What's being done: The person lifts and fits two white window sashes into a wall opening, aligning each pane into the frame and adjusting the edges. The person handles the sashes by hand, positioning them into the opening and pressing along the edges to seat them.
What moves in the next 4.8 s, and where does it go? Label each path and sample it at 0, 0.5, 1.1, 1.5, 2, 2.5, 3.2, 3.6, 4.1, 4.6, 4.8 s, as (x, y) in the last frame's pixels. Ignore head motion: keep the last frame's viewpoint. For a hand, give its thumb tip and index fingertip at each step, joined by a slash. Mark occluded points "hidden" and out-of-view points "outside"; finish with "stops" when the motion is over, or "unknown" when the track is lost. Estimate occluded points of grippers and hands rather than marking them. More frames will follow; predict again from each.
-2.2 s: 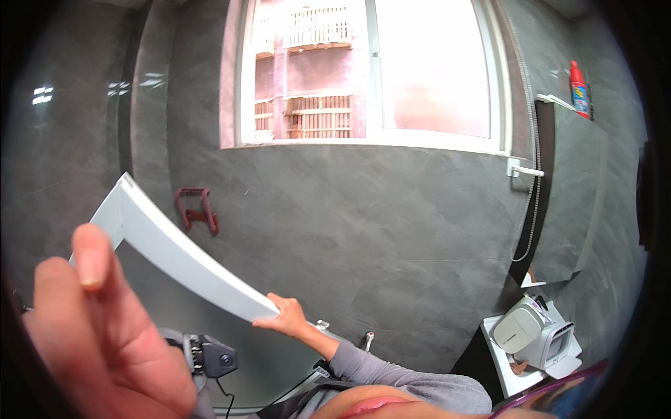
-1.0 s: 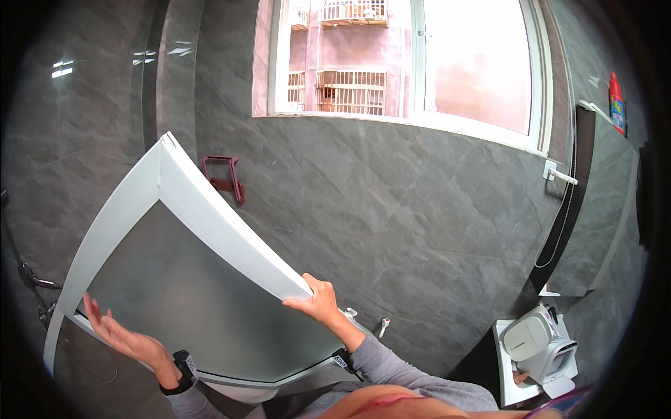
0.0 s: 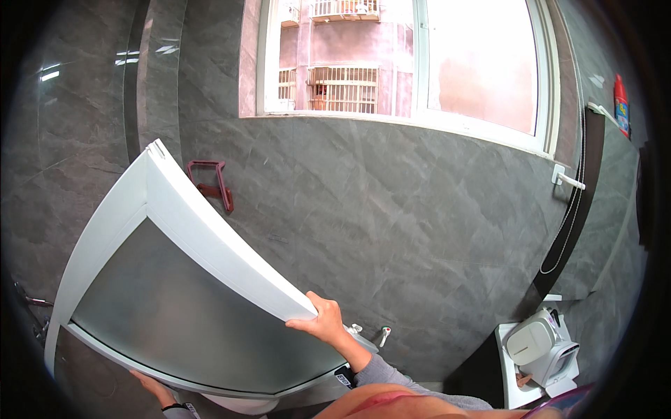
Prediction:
white-framed frosted glass window sash: (189, 309) (196, 311) (178, 315) (173, 321) (174, 325) (170, 326) (161, 305) (185, 258) (238, 143) (363, 98) (380, 84)
left hand: (129, 369)/(136, 361) (130, 368)/(135, 355) (128, 375)/(136, 366) (128, 374)/(135, 366) (128, 375)/(131, 370) (139, 377)/(145, 361) (184, 391)/(187, 378) (180, 388)/(184, 375) (124, 311)/(133, 299) (164, 136)/(188, 143) (192, 78)/(216, 92)
right hand: (285, 322)/(306, 309) (296, 325)/(316, 309) (312, 336)/(321, 315) (316, 348)/(335, 323) (335, 353)/(357, 322) (340, 354)/(354, 338) (337, 349)/(348, 333) (356, 341)/(365, 332) (423, 240)/(425, 252) (514, 131)/(505, 154) (519, 87)/(507, 107)

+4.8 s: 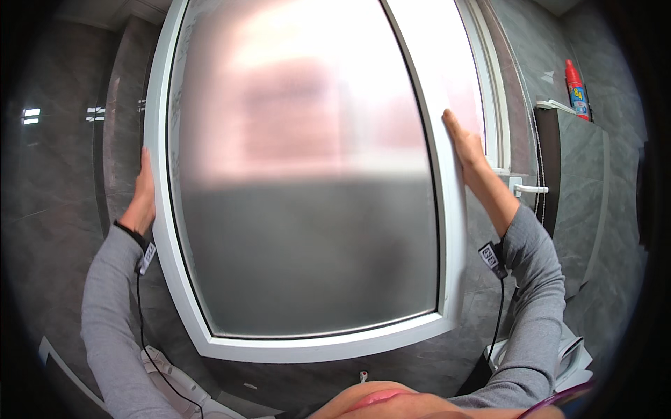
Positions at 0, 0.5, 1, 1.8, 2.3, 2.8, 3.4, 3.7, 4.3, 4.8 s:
white-framed frosted glass window sash: (299, 141) (300, 143) (297, 176) (309, 141) (315, 160) (276, 160) (276, 138) (275, 131) (283, 115) (284, 95)
left hand: (145, 148)/(168, 159) (165, 97)/(178, 107) (150, 89)/(151, 99) (173, 92)/(181, 102) (151, 109)/(157, 113) (123, 193)/(133, 194) (154, 190)/(168, 191) (169, 253)/(186, 256) (166, 202)/(182, 213) (180, 150)/(190, 167)
right hand: (445, 111)/(441, 135) (439, 82)/(433, 81) (436, 108)/(424, 102) (446, 89)/(452, 97) (439, 87)/(438, 99) (358, 58)/(349, 48) (441, 186)/(431, 205) (429, 177)/(421, 193) (417, 214)/(418, 216) (392, 155)/(401, 160)

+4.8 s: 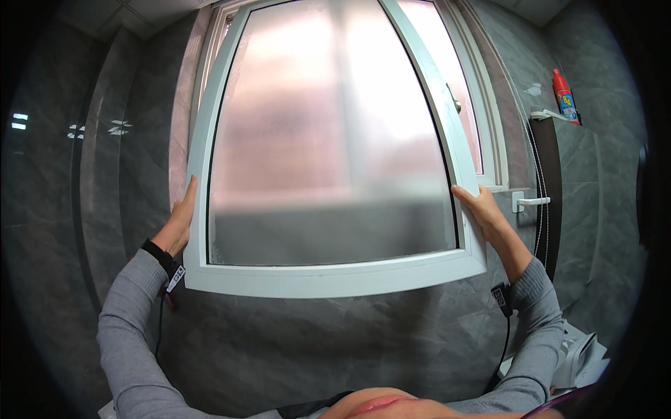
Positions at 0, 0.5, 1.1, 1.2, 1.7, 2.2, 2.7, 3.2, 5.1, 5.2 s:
white-framed frosted glass window sash: (327, 115) (318, 112) (319, 114) (321, 114) (323, 111) (315, 101) (313, 101) (323, 159) (309, 188) (313, 184)
left hand: (194, 177)/(206, 198) (194, 168)/(204, 186) (187, 169)/(194, 181) (186, 169)/(194, 182) (183, 166)/(191, 181) (184, 155)/(185, 173) (179, 153)/(169, 176) (167, 145)/(168, 159) (168, 138)/(180, 152) (168, 139)/(180, 152)
right hand: (452, 189)/(456, 193) (440, 169)/(444, 178) (444, 162)/(446, 176) (444, 161)/(446, 175) (447, 160)/(449, 178) (450, 157)/(448, 175) (446, 157)/(443, 171) (443, 153)/(439, 165) (447, 151)/(448, 159) (445, 151)/(445, 162)

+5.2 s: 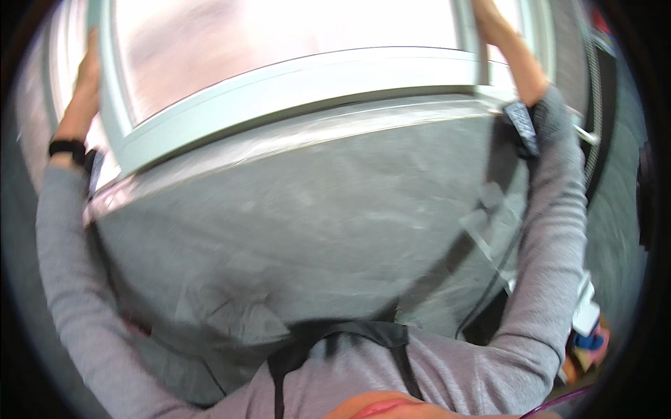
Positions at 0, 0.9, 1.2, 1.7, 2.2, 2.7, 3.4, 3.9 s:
white-framed frosted glass window sash: (278, 10) outside outside outside outside outside (271, 10) outside
left hand: (98, 40)/(121, 45) (97, 78)/(94, 69) (97, 82)/(89, 69) (111, 64)/(120, 81) (106, 69)/(103, 81) (143, 97)/(122, 122) (136, 103)/(127, 110) (127, 106)/(117, 107)
right hand: outside outside outside outside outside (459, 6)/(458, 7) outside/(446, 7) (420, 5)/(450, 17)

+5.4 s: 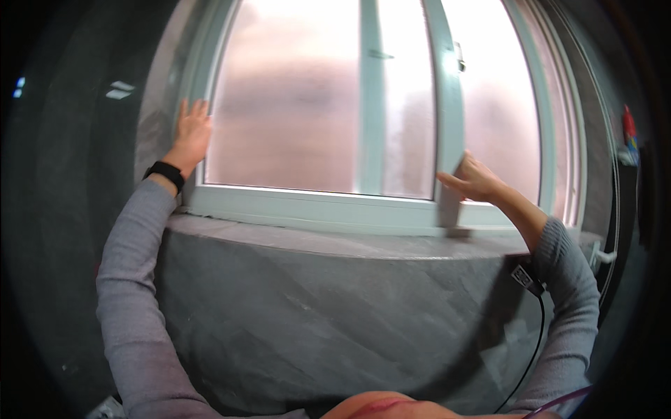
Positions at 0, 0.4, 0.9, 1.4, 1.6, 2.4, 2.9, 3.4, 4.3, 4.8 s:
white-framed frosted glass window sash: (325, 68) (321, 64) (322, 68) (321, 69) (319, 74) (334, 100) (328, 65) (331, 61) (331, 60) (307, 58)
white-framed frosted glass window sash: (477, 89) (477, 89) (477, 89) (475, 100) (474, 102) (480, 107) (470, 89) (472, 89) (471, 84) (463, 82)
left hand: (203, 131)/(206, 119) (197, 128)/(199, 122) (194, 127)/(200, 109) (192, 121)/(196, 108) (191, 121)/(197, 106) (205, 105)/(205, 98) (199, 117)/(204, 94) (201, 115)/(204, 93) (202, 114)/(186, 98) (181, 116)/(177, 91)
right hand: (439, 174)/(454, 167) (492, 144)/(506, 139) (557, 176)/(555, 156) (551, 178)/(542, 165) (554, 179)/(545, 166) (557, 154)/(549, 133) (546, 153)/(543, 142) (544, 159)/(544, 152) (538, 147)/(532, 125) (542, 151)/(537, 130)

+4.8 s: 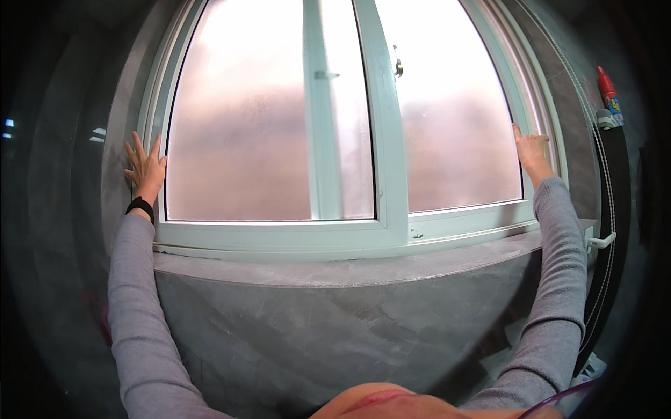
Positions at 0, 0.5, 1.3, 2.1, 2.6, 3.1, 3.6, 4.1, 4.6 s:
white-framed frosted glass window sash: (273, 89) (268, 88) (283, 93) (286, 92) (256, 94) stops
white-framed frosted glass window sash: (430, 89) (425, 88) (440, 84) (403, 99) stops
left hand: (161, 158)/(156, 135) (161, 155)/(151, 154) (171, 158)/(160, 140) (174, 159)/(175, 136) (168, 172)/(175, 157) unknown
right hand: (525, 146)/(517, 125) (521, 144)/(514, 117) (537, 135)/(533, 124) (531, 194)/(534, 187) (525, 212)/(520, 211) (525, 209)/(527, 213) (513, 205)/(512, 220) (505, 236)/(512, 238) (506, 242)/(506, 239)

